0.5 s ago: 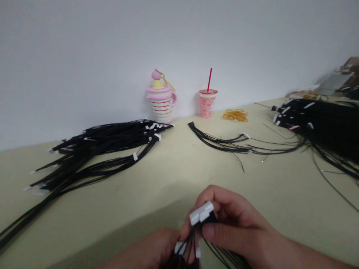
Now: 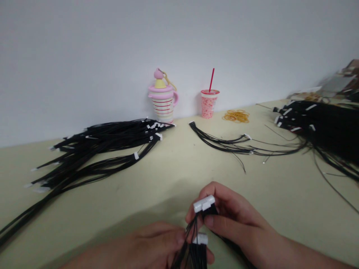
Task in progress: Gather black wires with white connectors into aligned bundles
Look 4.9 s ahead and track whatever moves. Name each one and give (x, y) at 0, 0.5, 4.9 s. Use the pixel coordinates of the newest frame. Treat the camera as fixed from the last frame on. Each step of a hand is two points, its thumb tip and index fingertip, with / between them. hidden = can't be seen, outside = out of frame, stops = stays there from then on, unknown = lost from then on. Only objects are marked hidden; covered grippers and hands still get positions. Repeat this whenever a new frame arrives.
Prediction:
black wire harness with white connectors: (200, 223) (201, 241) hidden
black wire harness with white connectors: (310, 142) (310, 142) (297, 145)
right hand: (202, 221)/(205, 217) (219, 244)/(212, 220) (304, 132)/(312, 132)

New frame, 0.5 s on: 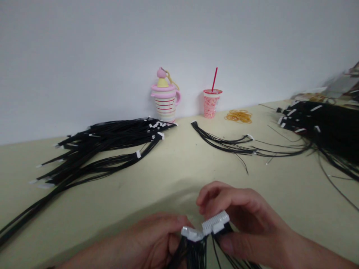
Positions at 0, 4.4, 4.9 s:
black wire harness with white connectors: (315, 144) (309, 147) outside
right hand: (222, 245)/(215, 220) (309, 133)/(318, 133) unknown

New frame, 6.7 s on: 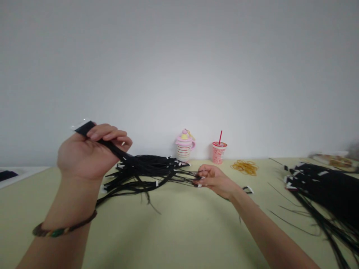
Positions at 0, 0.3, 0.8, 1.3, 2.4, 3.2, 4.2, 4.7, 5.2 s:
black wire harness with white connectors: (137, 168) (143, 172) (164, 174) (173, 175) (184, 174) (196, 188) (199, 183) (219, 166) (225, 161)
left hand: (97, 128)/(90, 136) (73, 127)/(96, 143) (147, 140)/(156, 146) (166, 162)/(169, 156) (176, 155)/(175, 158) (198, 177)/(196, 178) (195, 165)/(194, 175) (174, 168)/(172, 179) (164, 189)/(159, 192)
right hand: (199, 184)/(199, 175) (203, 180)/(202, 169) (220, 172)/(217, 179) (238, 146)/(240, 138) (223, 201)/(207, 186) (206, 166)/(208, 170) (212, 155)/(218, 166) (242, 145)/(245, 152) (244, 143)/(248, 149)

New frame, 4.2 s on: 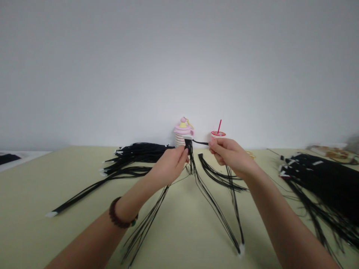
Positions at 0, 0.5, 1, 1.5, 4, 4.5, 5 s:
black wire harness with white connectors: (194, 168) (214, 152) (220, 148) (195, 167) (178, 164) (219, 186) (185, 193)
left hand: (190, 151)/(190, 161) (170, 153)/(168, 164) (160, 173)/(155, 176) (196, 160)/(195, 161) (189, 190)/(175, 189) unknown
right hand: (208, 142)/(213, 152) (239, 132)/(241, 139) (240, 129)/(244, 136) (205, 144)/(209, 152) (219, 135)/(223, 136) (220, 134)/(223, 136) (178, 174)/(176, 178)

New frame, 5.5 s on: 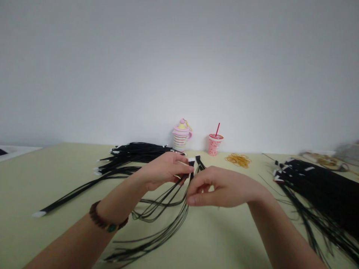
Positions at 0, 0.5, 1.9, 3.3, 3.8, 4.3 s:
black wire harness with white connectors: (177, 196) (176, 166) (191, 176) (166, 159) (146, 159) (140, 169)
left hand: (195, 167)/(193, 172) (178, 143)/(180, 143) (198, 190)/(198, 196) (158, 128)/(160, 133) (127, 118)/(136, 114) (113, 116)/(121, 107)
right hand: (193, 199)/(188, 199) (178, 185)/(181, 169) (205, 160)/(203, 155) unknown

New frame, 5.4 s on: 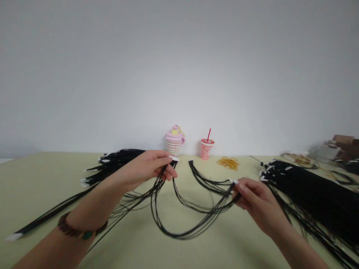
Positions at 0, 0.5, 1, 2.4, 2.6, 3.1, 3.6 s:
black wire harness with white connectors: (168, 198) (199, 213) (201, 218) (202, 217) (203, 216) (202, 212) (202, 225)
left hand: (175, 159)/(177, 162) (202, 180)/(200, 195) (202, 186)/(205, 196) outside/(230, 247) outside/(229, 239) (209, 238)/(219, 251) (201, 218)/(205, 230)
right hand: (235, 185)/(233, 195) (212, 192)/(210, 201) (218, 186)/(219, 199) (220, 184)/(221, 197) (221, 184)/(221, 195) (220, 184)/(219, 193) (211, 190)/(209, 199)

